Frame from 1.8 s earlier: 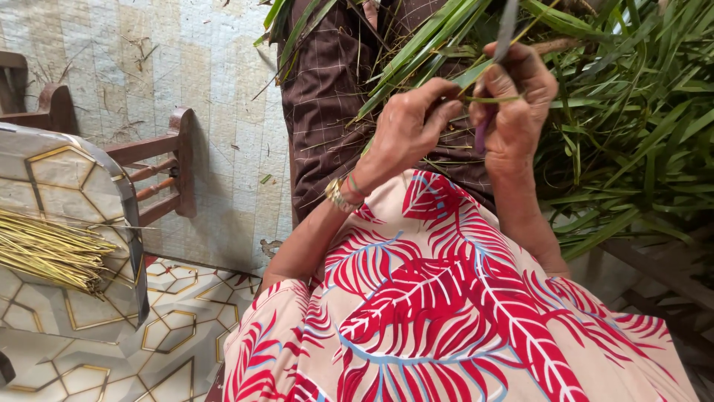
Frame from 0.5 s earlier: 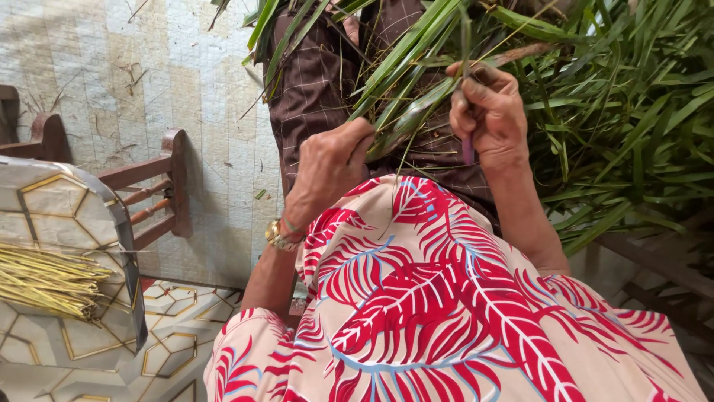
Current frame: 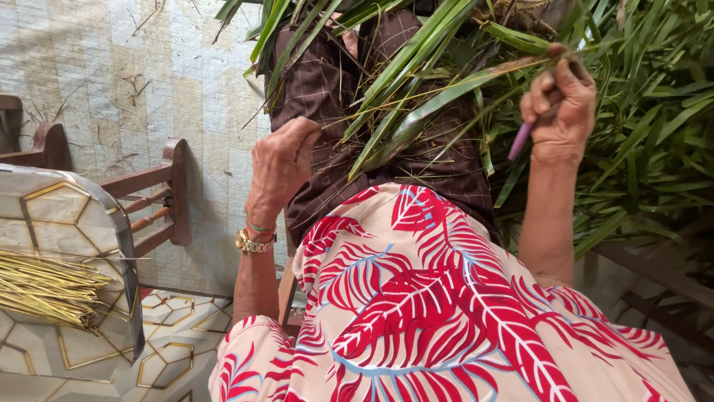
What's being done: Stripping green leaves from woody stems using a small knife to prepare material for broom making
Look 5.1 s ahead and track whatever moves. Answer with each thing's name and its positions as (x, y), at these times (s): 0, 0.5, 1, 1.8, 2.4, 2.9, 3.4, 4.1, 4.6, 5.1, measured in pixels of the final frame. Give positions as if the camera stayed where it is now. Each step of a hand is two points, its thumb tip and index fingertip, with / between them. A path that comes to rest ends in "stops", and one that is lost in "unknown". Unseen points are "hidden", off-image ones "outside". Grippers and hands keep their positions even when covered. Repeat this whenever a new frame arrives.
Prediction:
small knife with purple handle: (548, 89) (585, 105) (567, 99) (533, 92) (537, 96) (531, 94) (432, 115) (409, 133) (404, 130) (445, 77)
thin yellow leaf stem: (430, 93) (348, 52) (40, 262) (61, 236) stops
long palm leaf with yellow stem: hidden hidden hidden hidden hidden (364, 21) (400, 46) (386, 70) (381, 69) (425, 69)
left hand: (316, 131)/(315, 136) (169, 120)/(180, 116) (59, 282)/(46, 280) (341, 48)/(344, 30) unknown
right hand: (560, 60)/(552, 52) (619, 67)/(611, 56) (592, 72)/(584, 65) (543, 70)/(535, 63) (545, 77)/(535, 72) (527, 84)/(522, 78) (432, 129)/(430, 111) (400, 135)/(395, 117) (397, 130)/(391, 118) (447, 81)/(446, 70)

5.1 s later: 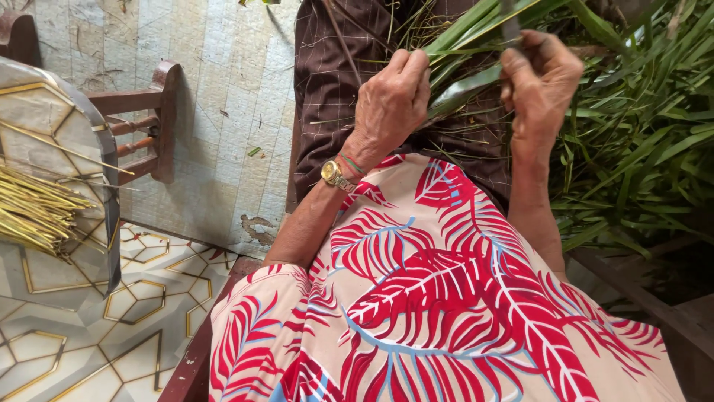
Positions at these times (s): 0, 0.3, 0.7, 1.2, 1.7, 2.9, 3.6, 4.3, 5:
small knife with purple handle: (512, 47) (621, 47) (696, 155) (562, 120) (531, 88) (487, 104) (513, 128) hidden hidden
long palm leaf with yellow stem: (496, 31) (533, 27) (562, 25) (569, 17) (548, 33) (535, 60) (593, 41) (606, 57) (615, 58)
left hand: (424, 71)/(422, 71) (413, 73)/(399, 77) (367, 32)/(364, 42) (455, 53)/(459, 49) (457, 49)/(458, 53) outside (535, 64)/(535, 59) (551, 70)/(555, 71) (541, 62)/(554, 77)
right hand: (512, 52)/(516, 38) (623, 30)/(627, 23) outside (569, 97)/(561, 74) (503, 70)/(506, 76) (463, 105)/(459, 103) (526, 90)/(542, 53) (523, 109)/(546, 66) (535, 161)/(550, 131)

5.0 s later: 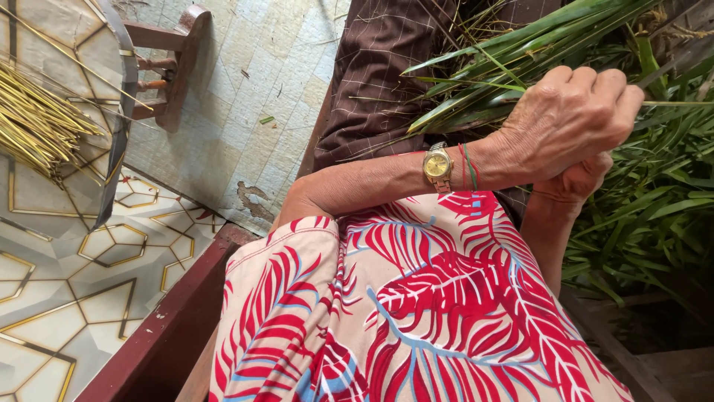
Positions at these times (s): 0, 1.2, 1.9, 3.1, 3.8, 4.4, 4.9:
small knife with purple handle: hidden hidden (562, 124) (569, 126) (645, 157) (623, 142) (527, 129)
long palm leaf with yellow stem: (669, 104) (642, 87) (593, 101) (508, 113) (437, 44) (528, 103) (574, 96)
left hand: (602, 90)/(611, 108) (579, 91)/(587, 105) (510, 113)/(528, 109) (475, 115)/(470, 116) (409, 62)/(411, 67) (477, 106)/(478, 106) (536, 107)/(535, 116)
right hand: (558, 188)/(578, 162) (539, 128)/(554, 112) (572, 122)/(568, 98) (582, 114)/(574, 95) (663, 127)/(676, 118) (643, 107)/(657, 86) (523, 139)/(538, 100)

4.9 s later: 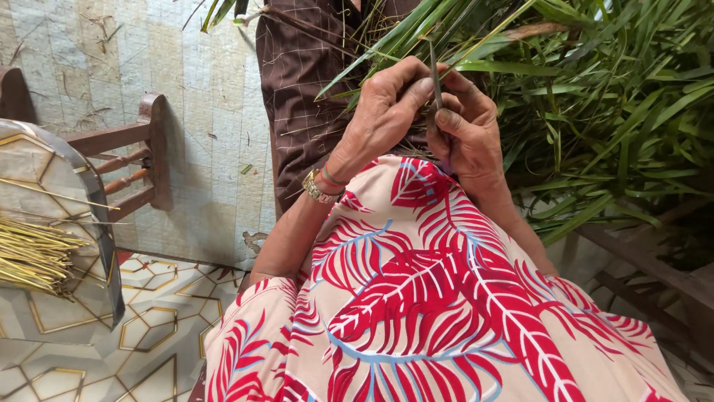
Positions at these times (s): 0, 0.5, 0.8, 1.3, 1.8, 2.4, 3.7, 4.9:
small knife with purple handle: (438, 103) (434, 106) (486, 76) (457, 92) (464, 88) (487, 83) (484, 84) (462, 89)
long palm leaf with yellow stem: (463, 58) (457, 65) (450, 84) (445, 75) (409, 95) (402, 98) (408, 100) (385, 110)
left hand: (430, 82)/(433, 90) (427, 93)/(424, 108) (417, 117)/(413, 131) (428, 86)/(427, 93) (375, 121)/(371, 128) (355, 123)/(351, 128) (390, 104)/(385, 107) (370, 117)/(368, 123)
right hand: (436, 113)/(439, 71) (436, 119)/(435, 84) (491, 67)/(490, 32) (458, 87)/(455, 51) (469, 80)/(464, 47) (495, 66)/(497, 34) (488, 74)/(489, 43) (461, 78)/(452, 56)

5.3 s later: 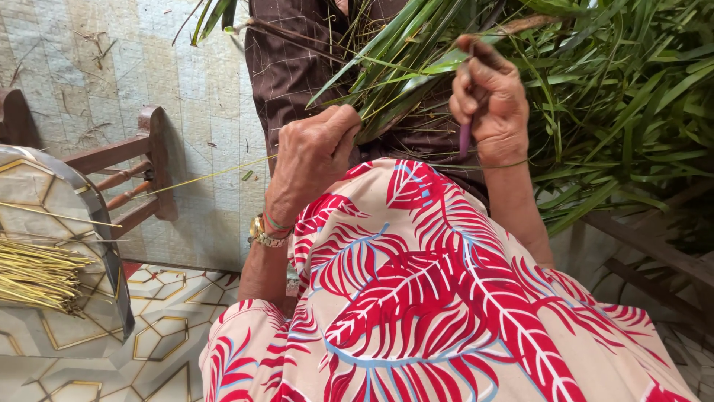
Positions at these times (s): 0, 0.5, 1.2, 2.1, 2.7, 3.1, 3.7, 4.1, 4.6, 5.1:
small knife with purple handle: (469, 89) (484, 78) (469, 82) (512, 72) (443, 99) (465, 89) (458, 94) (476, 91) (459, 95) (547, 63)
long palm leaf with yellow stem: (368, 121) (363, 122) (423, 85) (410, 98) (421, 99) (421, 105) (422, 107) (426, 108) (433, 112) (429, 129)
left hand: (352, 125)/(347, 133) (344, 130)/(339, 138) (415, 95)/(414, 98) (392, 115)/(390, 122) (402, 110)/(404, 119) (407, 120)/(405, 119) (407, 118)/(407, 120) (409, 118)/(408, 124) (419, 122)/(419, 133) (410, 140)/(416, 146)
right hand: (471, 65)/(461, 43) (486, 55)/(475, 36) (460, 74)/(455, 48) (511, 47)/(510, 22) (438, 100)/(433, 83) (465, 84)/(464, 71) (456, 95)/(443, 69) (469, 91)/(459, 58) (460, 98)/(446, 78) (549, 35)/(548, 21)

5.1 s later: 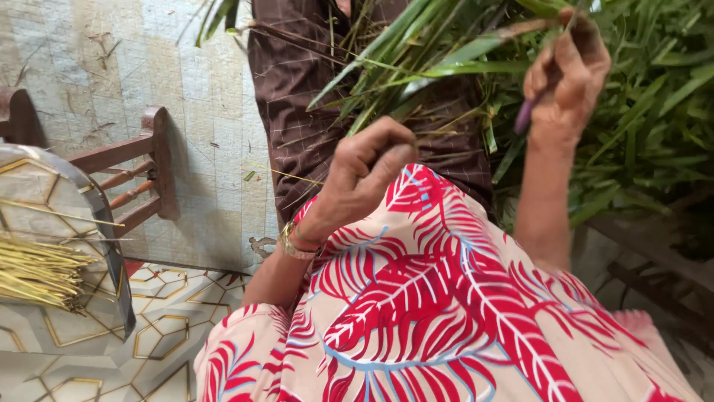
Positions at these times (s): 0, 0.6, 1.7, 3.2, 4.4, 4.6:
small knife with purple handle: (549, 67) (415, 135) (435, 76) (498, 65) (491, 67) (535, 65)
long palm leaf with yellow stem: (430, 132) (401, 158) (451, 45) (436, 93) (435, 92) (428, 89)
left hand: (411, 143)/(417, 149) (492, 239)/(502, 238) (402, 73)/(367, 22) (407, 117)/(406, 125) (404, 118)/(405, 126) (395, 115)/(397, 128)
right hand: (551, 38)/(550, 25) (425, 143)/(373, 147) (425, 67)/(423, 56) (518, 15)/(506, 14) (505, 31)/(492, 28) (523, 35)/(521, 24)

